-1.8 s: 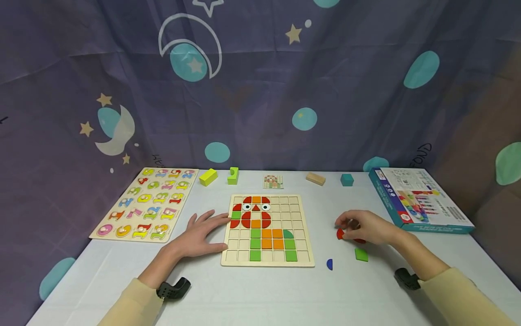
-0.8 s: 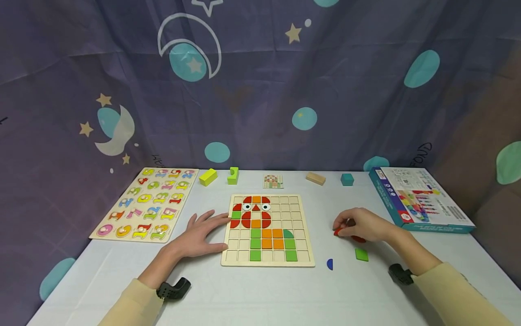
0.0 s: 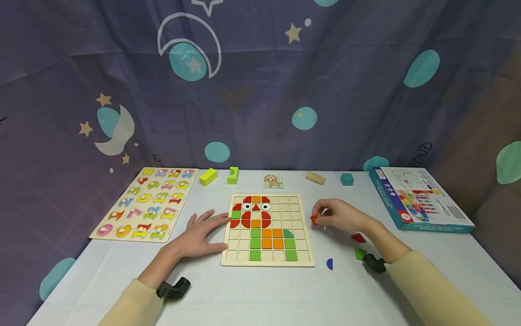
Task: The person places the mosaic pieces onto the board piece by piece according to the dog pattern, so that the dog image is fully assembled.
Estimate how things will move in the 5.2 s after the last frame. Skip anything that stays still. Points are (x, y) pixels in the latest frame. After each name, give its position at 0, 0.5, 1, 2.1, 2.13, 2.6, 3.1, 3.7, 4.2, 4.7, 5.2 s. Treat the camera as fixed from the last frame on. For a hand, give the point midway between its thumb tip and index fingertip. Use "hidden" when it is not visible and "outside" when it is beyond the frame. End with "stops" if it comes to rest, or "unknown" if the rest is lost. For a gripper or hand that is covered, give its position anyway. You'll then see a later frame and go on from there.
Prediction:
red quarter-circle mosaic piece: (314, 219) (299, 214) (285, 209) (275, 205) stops
right hand: (321, 221) (307, 215) (293, 210) (282, 206) (281, 207) (283, 204) (302, 201) (336, 216) (356, 237) (368, 254) (368, 257)

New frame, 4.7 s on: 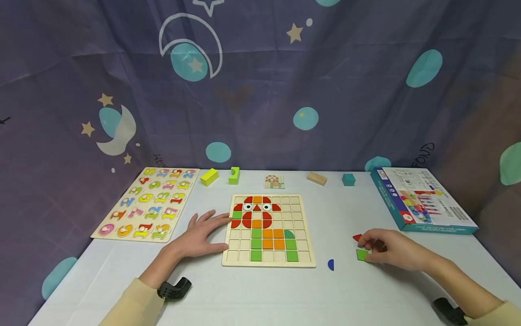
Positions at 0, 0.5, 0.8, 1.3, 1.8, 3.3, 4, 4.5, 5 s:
green square mosaic piece: (363, 255) (362, 256) (359, 254) (330, 230) (303, 215) (277, 215) stops
right hand: (369, 254) (369, 258) (366, 254) (336, 229) (311, 213) (283, 214) (307, 206) (341, 221) (363, 236)

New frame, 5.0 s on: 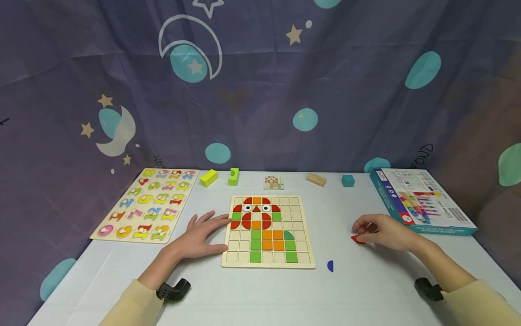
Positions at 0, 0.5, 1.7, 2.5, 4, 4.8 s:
red quarter-circle mosaic piece: (357, 239) (358, 238) (304, 221) (279, 222) stops
right hand: (362, 237) (363, 242) (311, 223) (287, 222) (287, 225) (313, 228)

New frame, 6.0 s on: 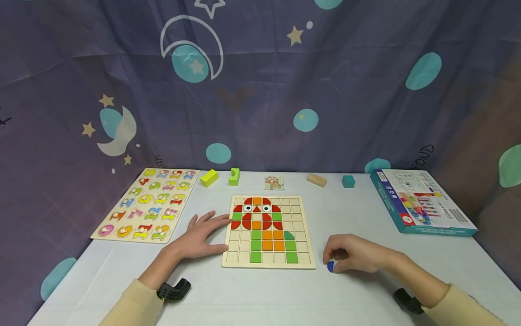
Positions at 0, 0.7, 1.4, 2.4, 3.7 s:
blue semicircle mosaic piece: (331, 266) (324, 253) (307, 234) (299, 236) (299, 237)
right hand: (337, 269) (330, 255) (314, 235) (306, 237) (306, 240)

